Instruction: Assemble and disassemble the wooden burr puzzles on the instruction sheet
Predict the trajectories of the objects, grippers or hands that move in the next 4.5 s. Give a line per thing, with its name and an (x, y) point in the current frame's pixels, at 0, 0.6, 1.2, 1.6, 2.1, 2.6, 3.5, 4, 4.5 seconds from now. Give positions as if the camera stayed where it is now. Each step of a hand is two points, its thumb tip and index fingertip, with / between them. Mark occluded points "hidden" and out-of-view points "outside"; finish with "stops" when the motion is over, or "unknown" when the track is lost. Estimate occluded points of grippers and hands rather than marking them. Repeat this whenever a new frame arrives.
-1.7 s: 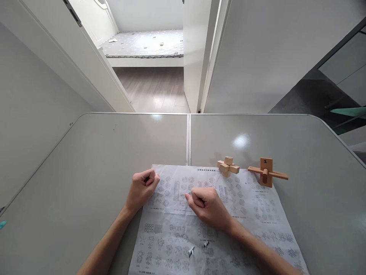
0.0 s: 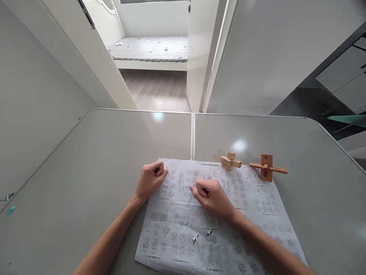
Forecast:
right hand: (194, 187)/(210, 195) (193, 187)/(209, 195) (193, 186)/(209, 194) (194, 186)/(209, 194) (196, 186)/(215, 191) (251, 176)/(258, 195) (273, 179)/(273, 203) (313, 168)/(326, 201) (296, 143)/(294, 134)

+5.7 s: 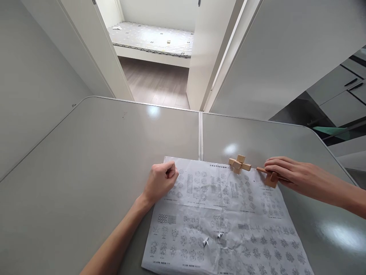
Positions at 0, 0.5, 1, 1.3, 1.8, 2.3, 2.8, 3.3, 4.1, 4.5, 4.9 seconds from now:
wooden puzzle slat with C-shaped notch and dark mark: (273, 177) (249, 183) (198, 174) (201, 175) (197, 176) (189, 169) (191, 170) (184, 173) (186, 175) (188, 174) (190, 174)
wooden puzzle slat with side-notched slot: (263, 170) (233, 177) (187, 169) (189, 172) (185, 176) (178, 168) (181, 170) (186, 168) (189, 173) (187, 172) (184, 169)
wooden puzzle slat with closed slot: (271, 180) (241, 191) (192, 179) (195, 181) (192, 180) (185, 172) (187, 174) (186, 176) (188, 177) stops
left hand: (174, 171)/(165, 177) (176, 172)/(166, 179) (190, 179)/(184, 159) (197, 204)/(192, 160) (196, 200)/(192, 163) (193, 190)/(184, 158) (195, 193)/(189, 159) (196, 192)/(189, 156) (196, 194)/(192, 157) (196, 193)/(189, 160) (199, 193)/(191, 158)
right hand: (275, 176)/(263, 174) (245, 188)/(236, 179) (193, 177)/(189, 170) (195, 179)/(191, 172) (194, 180)/(191, 163) (196, 175)/(194, 171) (197, 174)/(197, 177) (195, 175)/(196, 177) (197, 174)/(195, 172) (201, 171)/(198, 168) (192, 182)/(194, 184)

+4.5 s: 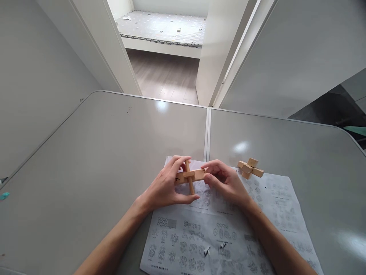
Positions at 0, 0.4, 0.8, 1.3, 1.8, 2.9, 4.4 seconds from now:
wooden puzzle slat with side-notched slot: (189, 175) (186, 171) (188, 170) (189, 168) (189, 168) (195, 166) (200, 183)
wooden puzzle slat with closed slot: (190, 180) (190, 181) (193, 181) (193, 181) (193, 180) (190, 172) (197, 172)
left hand: (198, 198)/(192, 161) (200, 201)/(194, 159) (203, 198)/(195, 158) (201, 193)/(194, 155) (201, 189)/(197, 159) (201, 189)/(189, 155) (208, 202)/(198, 157)
right hand: (204, 175)/(201, 171) (194, 186)/(197, 187) (197, 182)/(196, 187) (196, 182)/(200, 190) (197, 183)/(207, 193) (203, 179)/(201, 171) (206, 175)/(210, 185)

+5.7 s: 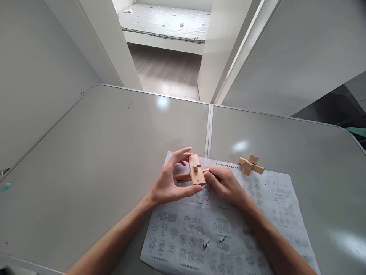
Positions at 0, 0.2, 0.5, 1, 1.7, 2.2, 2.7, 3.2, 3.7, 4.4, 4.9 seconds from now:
wooden puzzle slat with C-shaped notch and dark mark: (186, 176) (185, 178) (194, 178) (204, 172) (205, 170) (204, 170) (202, 170) (200, 177) (200, 178) (201, 180) (202, 181)
wooden puzzle slat with side-notched slot: (196, 170) (195, 167) (183, 154) (181, 152) (184, 159) (183, 158) (180, 153) stops
wooden puzzle slat with closed slot: (196, 165) (199, 185) (198, 177) (212, 170) (212, 169) (211, 169) (209, 169) (206, 175) (205, 177) (206, 181) (207, 181)
left hand: (201, 188)/(194, 150) (199, 183)/(191, 150) (189, 165)/(177, 142) (188, 164)/(173, 142) (188, 169)/(183, 148) (187, 168)/(183, 150) (200, 178)/(193, 166) (196, 175)/(191, 182) stops
right hand: (204, 172)/(207, 188) (202, 173)/(206, 189) (204, 172)/(210, 189) (220, 161)/(221, 183) (220, 160)/(221, 182) (219, 160)/(220, 182) (217, 162)/(218, 182) (213, 165)/(218, 186) (213, 169)/(201, 167) (219, 179)/(203, 173) (219, 178)/(204, 178)

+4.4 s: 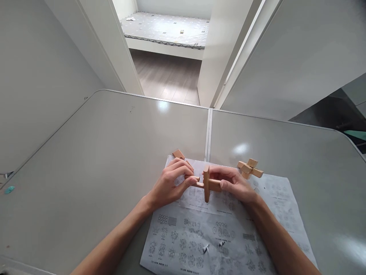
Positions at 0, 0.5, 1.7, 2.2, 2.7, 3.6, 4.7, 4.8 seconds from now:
wooden puzzle slat with C-shaped notch and dark mark: (202, 184) (202, 184) (199, 181) (198, 180) (197, 179) (197, 178) (191, 165) (190, 168)
wooden puzzle slat with closed slot: (206, 185) (207, 185) (209, 182) (212, 181) (211, 179) (214, 179) (209, 171) (209, 174)
left hand: (199, 179)/(194, 184) (198, 178)/(194, 184) (193, 172)/(192, 179) (192, 172)/(191, 180) (191, 170)/(191, 177) (192, 171)/(191, 179) (186, 164)/(184, 165) (187, 166)/(185, 166)
right hand: (219, 183)/(203, 177) (219, 182)/(205, 182) (215, 184)/(204, 178) (214, 182)/(208, 178) (214, 179)/(205, 176) (215, 176)/(207, 175) (209, 167)/(207, 157) (208, 167)/(209, 161)

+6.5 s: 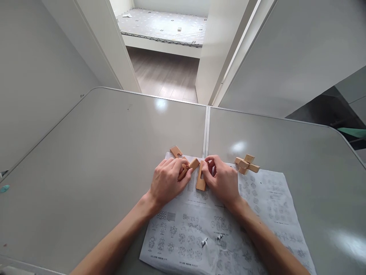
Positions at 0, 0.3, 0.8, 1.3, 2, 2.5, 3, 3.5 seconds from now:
wooden puzzle slat with side-notched slot: (177, 154) (177, 154) (177, 154) (177, 154) (178, 152) (173, 153) (169, 154) (164, 155)
wooden puzzle slat with closed slot: (202, 176) (202, 175) (201, 176) (199, 172) (200, 170) (193, 169) (188, 165) (186, 165)
left hand: (190, 169)/(186, 170) (191, 170)/(190, 165) (198, 188)/(195, 173) (195, 184)/(195, 172) (199, 182)/(191, 161) (198, 186)/(200, 167) (195, 175)/(195, 163) (193, 174)/(193, 163)
right hand: (204, 163)/(205, 165) (204, 162)/(205, 166) (204, 162)/(206, 166) (205, 163)/(203, 162) (205, 163)/(203, 160) (204, 167)/(198, 163) (206, 164)/(201, 165) (251, 161)/(256, 161)

